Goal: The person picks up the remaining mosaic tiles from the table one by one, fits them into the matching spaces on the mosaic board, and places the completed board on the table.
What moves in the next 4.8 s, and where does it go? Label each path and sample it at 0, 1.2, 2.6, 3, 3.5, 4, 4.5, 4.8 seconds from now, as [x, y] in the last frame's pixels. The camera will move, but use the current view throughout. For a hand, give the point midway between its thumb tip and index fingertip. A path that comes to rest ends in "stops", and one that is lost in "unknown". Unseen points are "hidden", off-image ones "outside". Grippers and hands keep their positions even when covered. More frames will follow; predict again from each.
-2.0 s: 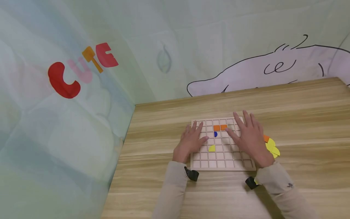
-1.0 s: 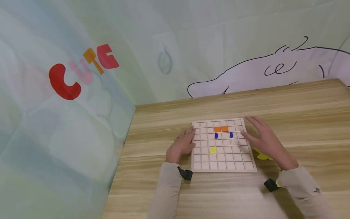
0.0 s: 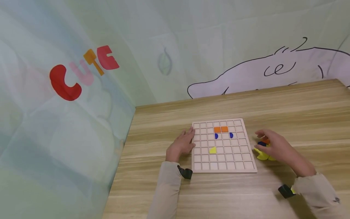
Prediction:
yellow quarter-circle tile: [258, 150] [257, 150] [252, 146] [245, 144] [237, 142] [226, 145] [220, 150] [220, 150]
right hand: [247, 140] [248, 150] [243, 144] [237, 141] [230, 139] [219, 143] [213, 147] [212, 148]

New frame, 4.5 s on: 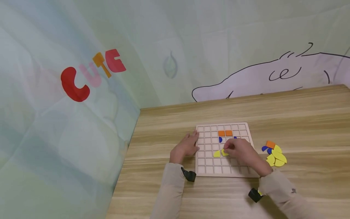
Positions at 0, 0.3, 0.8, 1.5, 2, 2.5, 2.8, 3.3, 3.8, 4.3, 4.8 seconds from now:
right hand: [217, 150] [216, 151] [215, 152] [216, 152] [216, 152] [217, 151] [216, 152] [220, 151] [237, 149] [257, 147] [259, 160]

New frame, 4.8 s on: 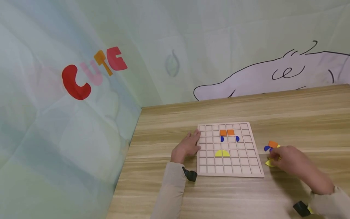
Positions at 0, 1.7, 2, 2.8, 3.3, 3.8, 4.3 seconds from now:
yellow quarter-circle tile: [269, 163] [266, 162] [265, 162] [242, 154] [230, 155] [220, 156] [219, 161]
right hand: [262, 160] [258, 163] [258, 163] [234, 154] [221, 155] [213, 157] [212, 160]

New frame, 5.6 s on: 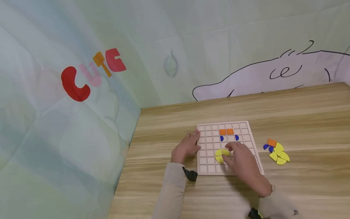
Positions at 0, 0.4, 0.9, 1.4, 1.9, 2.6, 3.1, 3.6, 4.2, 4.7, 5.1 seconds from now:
yellow quarter-circle tile: [273, 156] [273, 156] [273, 156] [273, 156] [273, 156] [271, 156] [261, 151] [243, 152] [230, 156] [227, 159] [226, 159]
right hand: [217, 151] [229, 148] [251, 151] [264, 156] [264, 155] [262, 156] [253, 153] [236, 153] [224, 157] [220, 159] [220, 159]

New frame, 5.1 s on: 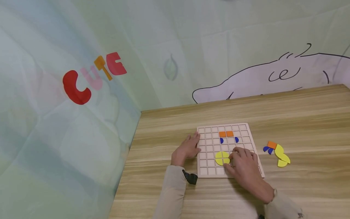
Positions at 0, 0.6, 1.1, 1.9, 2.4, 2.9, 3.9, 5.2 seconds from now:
blue half-circle tile: [266, 149] [266, 149] [266, 149] [266, 149] [266, 149] [264, 149] [259, 147] [227, 144]
right hand: [220, 161] [222, 161] [224, 159] [249, 149] [258, 148] [257, 149] [254, 148] [223, 145]

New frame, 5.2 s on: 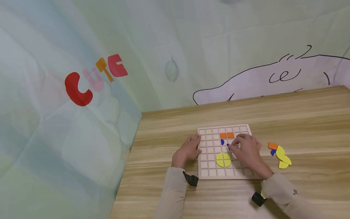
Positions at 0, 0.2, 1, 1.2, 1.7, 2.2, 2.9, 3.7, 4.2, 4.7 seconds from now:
right hand: [224, 146] [221, 146] [220, 147] [221, 148] [219, 149] [223, 146] [254, 148] [273, 156] [271, 155] [272, 148]

